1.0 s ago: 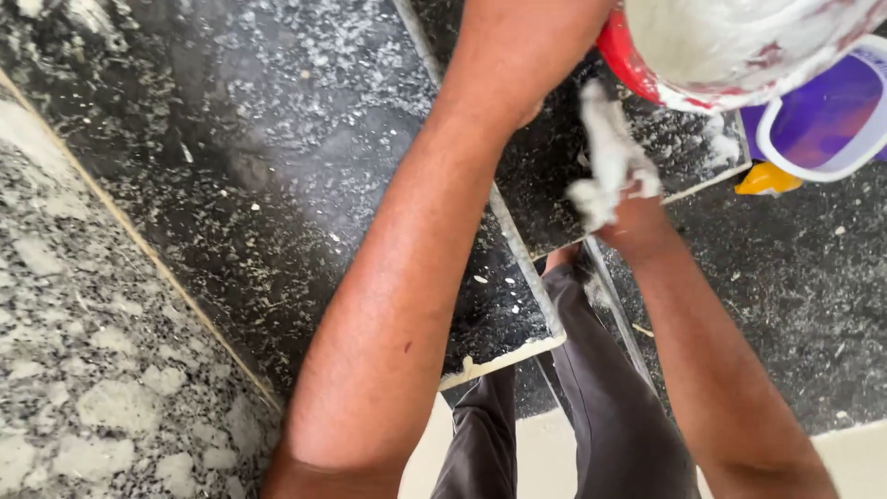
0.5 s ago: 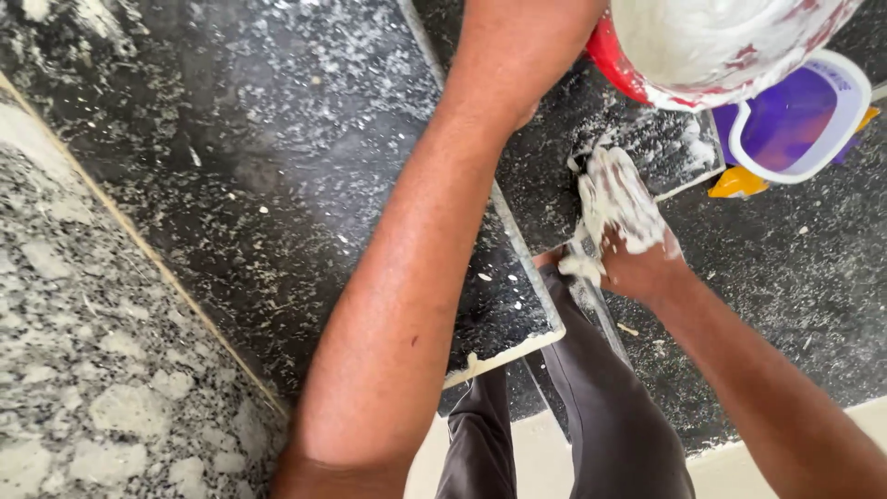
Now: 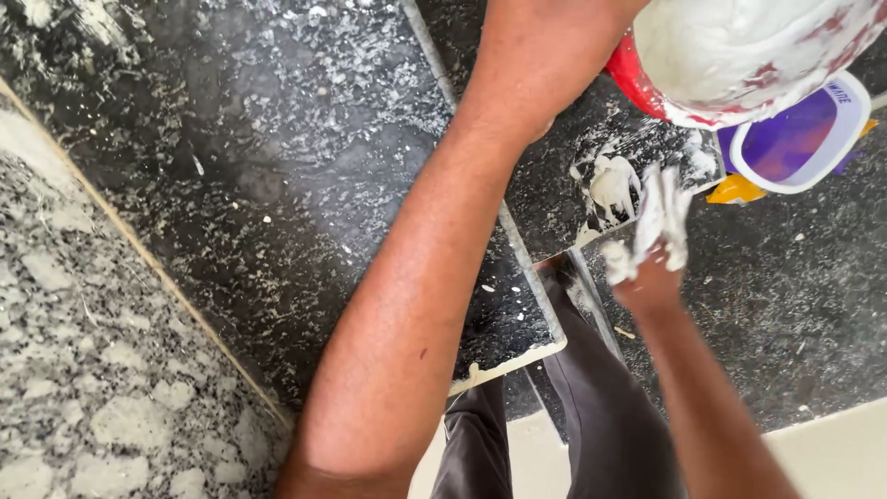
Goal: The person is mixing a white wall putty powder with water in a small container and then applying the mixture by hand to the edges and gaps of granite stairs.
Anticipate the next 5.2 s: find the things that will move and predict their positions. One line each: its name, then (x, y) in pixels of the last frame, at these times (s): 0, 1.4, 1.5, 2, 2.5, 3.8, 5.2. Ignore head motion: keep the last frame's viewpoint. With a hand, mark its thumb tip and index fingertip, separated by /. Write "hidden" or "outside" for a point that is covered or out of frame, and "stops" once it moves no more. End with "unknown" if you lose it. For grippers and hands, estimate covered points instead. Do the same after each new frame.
red bowl of white putty: (741, 42) (737, 33) (742, 29) (735, 39) (735, 38) (701, 61) (690, 56)
left hand: outside outside outside outside outside outside/(595, 15) outside/(595, 1)
right hand: (596, 247)/(646, 171) (586, 301)/(617, 217) (602, 316)/(626, 228) (687, 199)/(690, 225) (705, 218)/(707, 221) (605, 312)/(630, 245) (577, 305)/(604, 252)

